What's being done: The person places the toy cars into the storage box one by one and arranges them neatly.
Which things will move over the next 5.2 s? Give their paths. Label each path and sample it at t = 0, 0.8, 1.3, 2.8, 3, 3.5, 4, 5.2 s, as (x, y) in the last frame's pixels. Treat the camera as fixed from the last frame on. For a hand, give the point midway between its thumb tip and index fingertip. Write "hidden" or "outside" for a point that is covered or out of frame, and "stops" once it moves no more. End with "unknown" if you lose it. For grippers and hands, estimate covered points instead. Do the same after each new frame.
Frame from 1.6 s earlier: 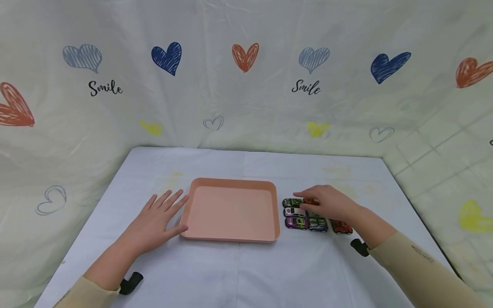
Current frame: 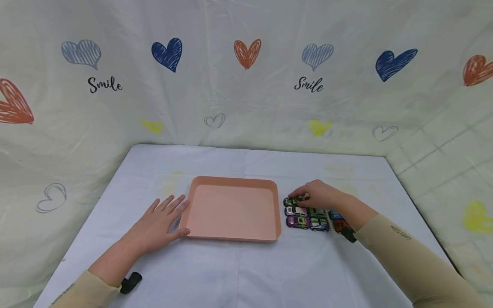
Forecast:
green camouflage toy car: (293, 201) (294, 196) (291, 191) (229, 196) (224, 198) (210, 216) (207, 221) (206, 223)
right hand: (300, 202) (302, 196) (299, 191) (235, 195) (229, 197) (215, 215) (211, 221) (209, 221)

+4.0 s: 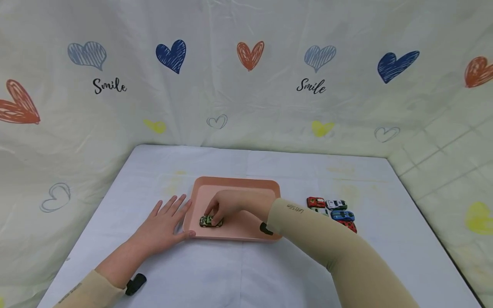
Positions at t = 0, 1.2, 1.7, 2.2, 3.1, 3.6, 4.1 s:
right hand: (214, 221) (212, 221) (219, 211) (239, 197) (298, 194) (311, 198) (306, 208)

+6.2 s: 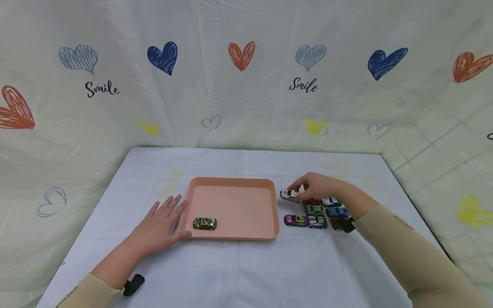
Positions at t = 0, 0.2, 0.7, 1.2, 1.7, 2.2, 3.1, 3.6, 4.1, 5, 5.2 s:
white and pink toy car: (290, 196) (290, 193) (279, 188) (254, 187) (228, 192) (214, 197) (209, 207) (207, 207) stops
right hand: (298, 196) (297, 194) (286, 189) (262, 187) (234, 192) (219, 196) (214, 207) (214, 207) (214, 205) (234, 188) (247, 189)

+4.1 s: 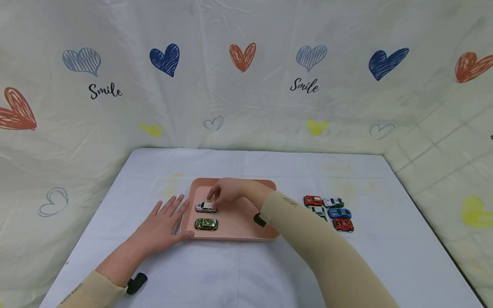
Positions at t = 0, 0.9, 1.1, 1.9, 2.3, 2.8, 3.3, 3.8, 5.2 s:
purple and green toy car: (296, 221) (296, 221) (296, 221) (296, 221) (296, 221) (296, 221) (294, 219) (297, 212) (257, 190)
right hand: (215, 205) (235, 189) (248, 189) (300, 210) (304, 217) (302, 223) (301, 221) (303, 213) (263, 192)

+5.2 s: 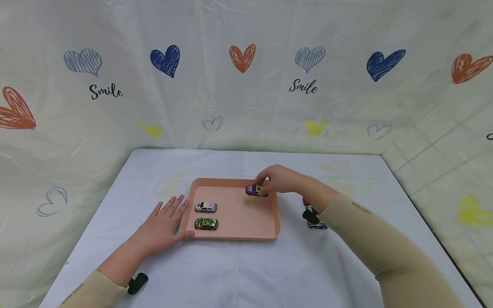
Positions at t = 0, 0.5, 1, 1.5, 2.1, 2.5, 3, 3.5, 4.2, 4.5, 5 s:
purple and green toy car: (257, 190) (231, 190) (217, 194) (212, 194) stops
right hand: (262, 191) (235, 191) (220, 193) (216, 195) (213, 194) (214, 193) (215, 190) (225, 184) (266, 180) (286, 190) (311, 197)

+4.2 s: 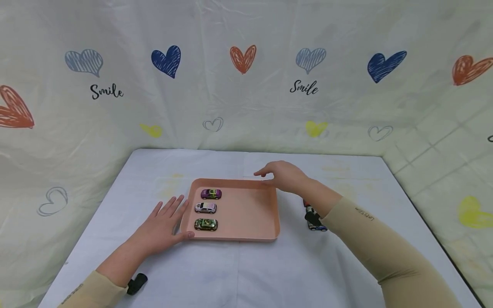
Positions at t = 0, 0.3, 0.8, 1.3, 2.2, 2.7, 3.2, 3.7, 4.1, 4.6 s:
red-orange toy car: (312, 201) (312, 201) (312, 201) (312, 201) (312, 201) (312, 199) (310, 193) (303, 191) (289, 191) (262, 200)
right hand: (266, 180) (286, 191) (311, 198) (317, 201) (316, 200) (315, 198) (315, 192) (306, 190) (293, 190) (266, 200)

